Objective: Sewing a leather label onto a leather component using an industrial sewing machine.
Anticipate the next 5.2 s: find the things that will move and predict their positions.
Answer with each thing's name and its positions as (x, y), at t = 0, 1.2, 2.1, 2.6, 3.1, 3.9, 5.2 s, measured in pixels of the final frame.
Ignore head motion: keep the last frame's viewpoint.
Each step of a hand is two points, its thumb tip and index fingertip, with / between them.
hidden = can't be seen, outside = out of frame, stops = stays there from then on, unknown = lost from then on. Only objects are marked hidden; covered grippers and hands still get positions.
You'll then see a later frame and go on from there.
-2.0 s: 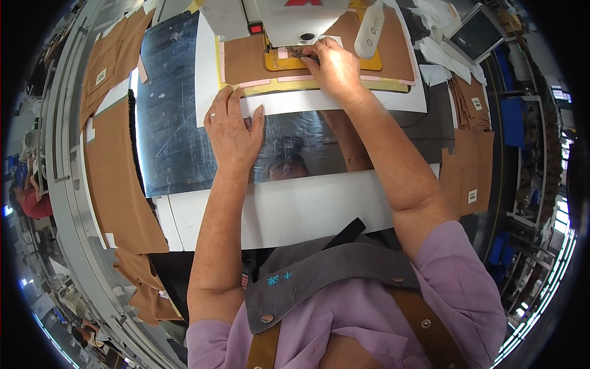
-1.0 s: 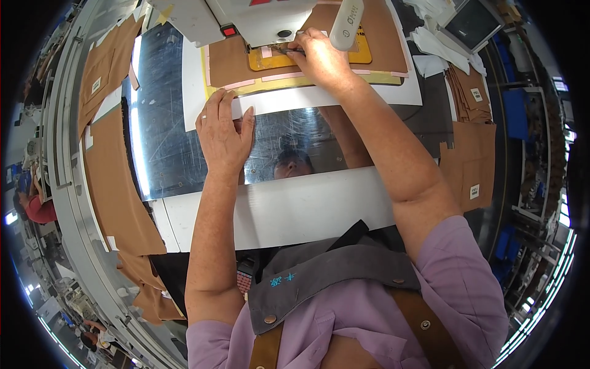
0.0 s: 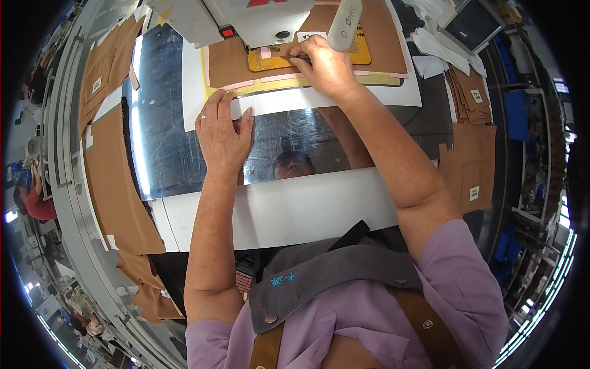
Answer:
metal thread snips: (296, 57) (281, 89) (457, 118) stops
left hand: (248, 111)/(230, 94) (259, 113)/(241, 86) (172, 100)/(155, 90) (165, 134)/(149, 132) (217, 104)/(210, 84) (244, 102)/(240, 82) (240, 91)/(231, 76)
right hand: (292, 64)/(295, 56) (284, 94)/(285, 84) (456, 124)/(461, 115) (460, 50)/(479, 46) (375, 50)/(375, 33) (313, 77)/(311, 54) (297, 74)/(293, 51)

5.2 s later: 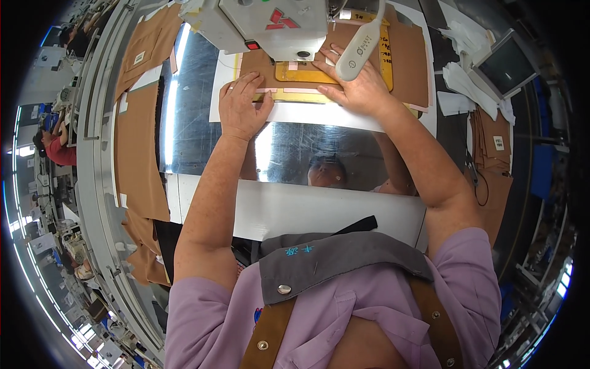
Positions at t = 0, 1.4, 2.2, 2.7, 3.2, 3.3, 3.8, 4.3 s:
brown patch with white brand label: (329, 55) (338, 52) (345, 55) (343, 56) (339, 58) (341, 56) (334, 53) (331, 57)
left hand: (266, 94)/(261, 78) (279, 100)/(272, 73) (309, 99)/(307, 70) (300, 99)/(297, 74) (300, 105)/(294, 77) (310, 104)/(304, 75) (315, 102)/(301, 76) (330, 105)/(312, 75)
right hand: (320, 88)/(322, 64) (326, 86)/(319, 69) (330, 64)/(321, 44) (306, 58)/(304, 34) (306, 63)/(303, 33) (304, 60)/(303, 30) (313, 60)/(315, 33) (318, 64)/(320, 35)

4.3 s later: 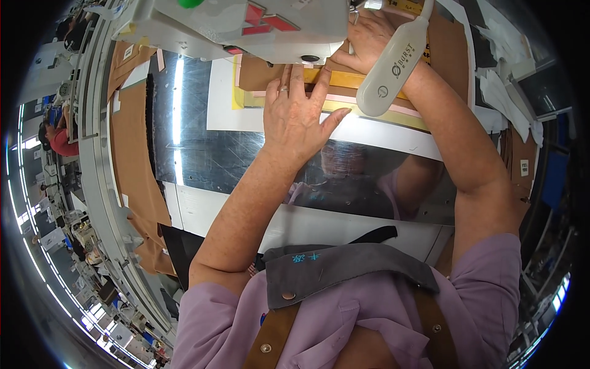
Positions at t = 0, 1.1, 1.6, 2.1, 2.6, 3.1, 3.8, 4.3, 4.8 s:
brown patch with white brand label: (350, 50) (356, 45) (357, 47) (358, 63) (359, 83) (358, 104) (354, 112) (360, 110) (364, 113)
left hand: (346, 112)/(326, 73) (359, 110)/(327, 67) (361, 114)/(326, 66) (361, 138)/(324, 92) (353, 166)/(324, 113) (343, 186)/(321, 135) (331, 108)/(333, 81) (344, 122)/(341, 84) (380, 118)/(389, 92)
right hand: (333, 56)/(337, 21) (334, 48)/(334, 20) (333, 52)/(333, 20) (333, 53)/(329, 30) (336, 70)/(335, 48) (331, 95)/(326, 67) (355, 114)/(355, 89) (380, 111)/(393, 85) (406, 84)/(414, 79)

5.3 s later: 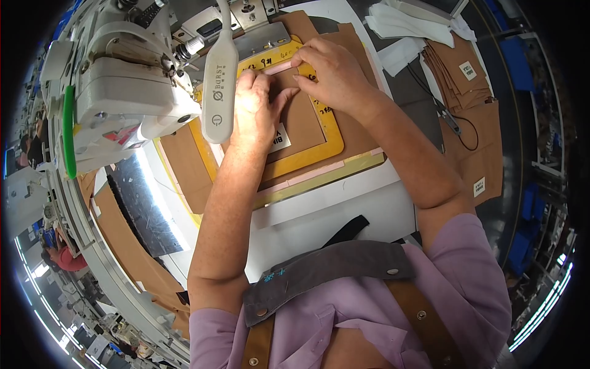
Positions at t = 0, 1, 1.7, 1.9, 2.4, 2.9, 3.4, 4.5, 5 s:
left hand: (288, 90)/(274, 80) (288, 80)/(283, 72) (283, 72)/(276, 71) (285, 73)/(278, 72) (289, 72)/(281, 72) (287, 72)/(283, 70) (286, 118)/(265, 90) (270, 122)/(244, 97) (265, 127)/(238, 104)
right hand: (298, 76)/(299, 65) (294, 72)/(295, 67) (297, 68)/(301, 67) (298, 67)/(302, 69) (301, 75)/(303, 72) (297, 97)/(296, 74) (299, 99)/(299, 85) (270, 108)/(259, 83) (264, 111)/(254, 86)

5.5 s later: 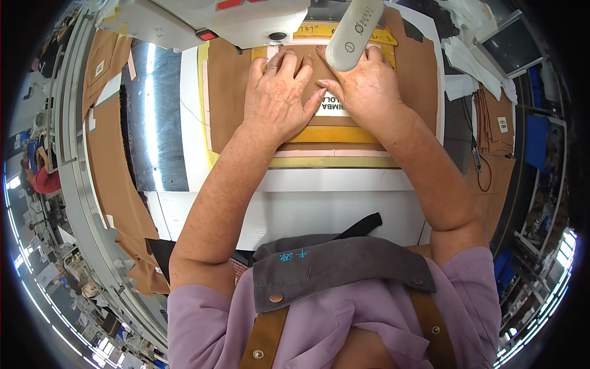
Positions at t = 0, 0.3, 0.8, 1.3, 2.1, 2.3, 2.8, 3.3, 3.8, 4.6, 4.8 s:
brown patch with white brand label: (323, 89) (322, 88) (322, 89) (315, 89) (286, 89) (275, 89) (252, 91) (239, 92) stops
left hand: (320, 90)/(306, 60) (320, 91)/(306, 62) (318, 92)/(305, 62) (308, 93)/(297, 61) (274, 94)/(264, 56) (273, 97)/(259, 56) (264, 94)/(243, 55) (262, 92)/(264, 60) (272, 88)/(281, 60) (280, 87)/(282, 59) (277, 92)/(280, 64)
right hand: (320, 82)/(324, 55) (320, 83)/(328, 59) (319, 83)/(325, 58) (312, 82)/(324, 61) (298, 82)/(311, 58) (293, 82)/(305, 59) (290, 84)/(296, 58) (283, 88)/(286, 64) (296, 96)/(294, 70) (300, 126)/(293, 124) (298, 124)/(293, 123)

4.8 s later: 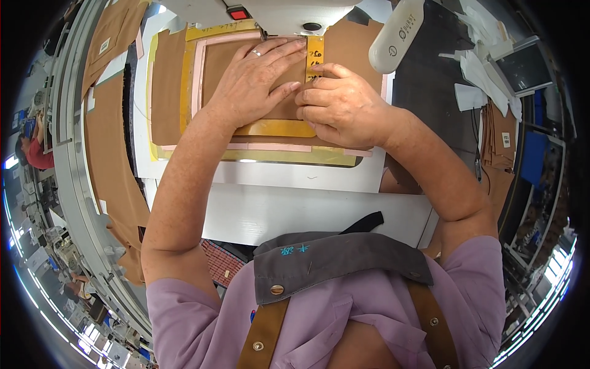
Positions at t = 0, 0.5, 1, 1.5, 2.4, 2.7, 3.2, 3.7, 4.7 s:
brown patch with white brand label: (253, 81) (252, 80) (254, 78) (253, 79) (253, 79) (253, 79) (252, 72) (254, 54) (243, 32)
left hand: (295, 83)/(301, 56) (283, 128)/(294, 115) (282, 124)/(290, 111) (285, 92)/(297, 74) (289, 97)/(299, 65) (288, 96)/(299, 64) (291, 88)/(301, 56) (294, 69)/(296, 52) (281, 62)/(283, 43)
right hand: (314, 118)/(310, 117) (334, 106)/(320, 99) (306, 143)/(302, 115) (305, 147)/(312, 124) (307, 147)/(309, 125) (307, 145)/(309, 124) (307, 135)/(308, 114) (308, 111)/(307, 90) (327, 53)/(322, 38)

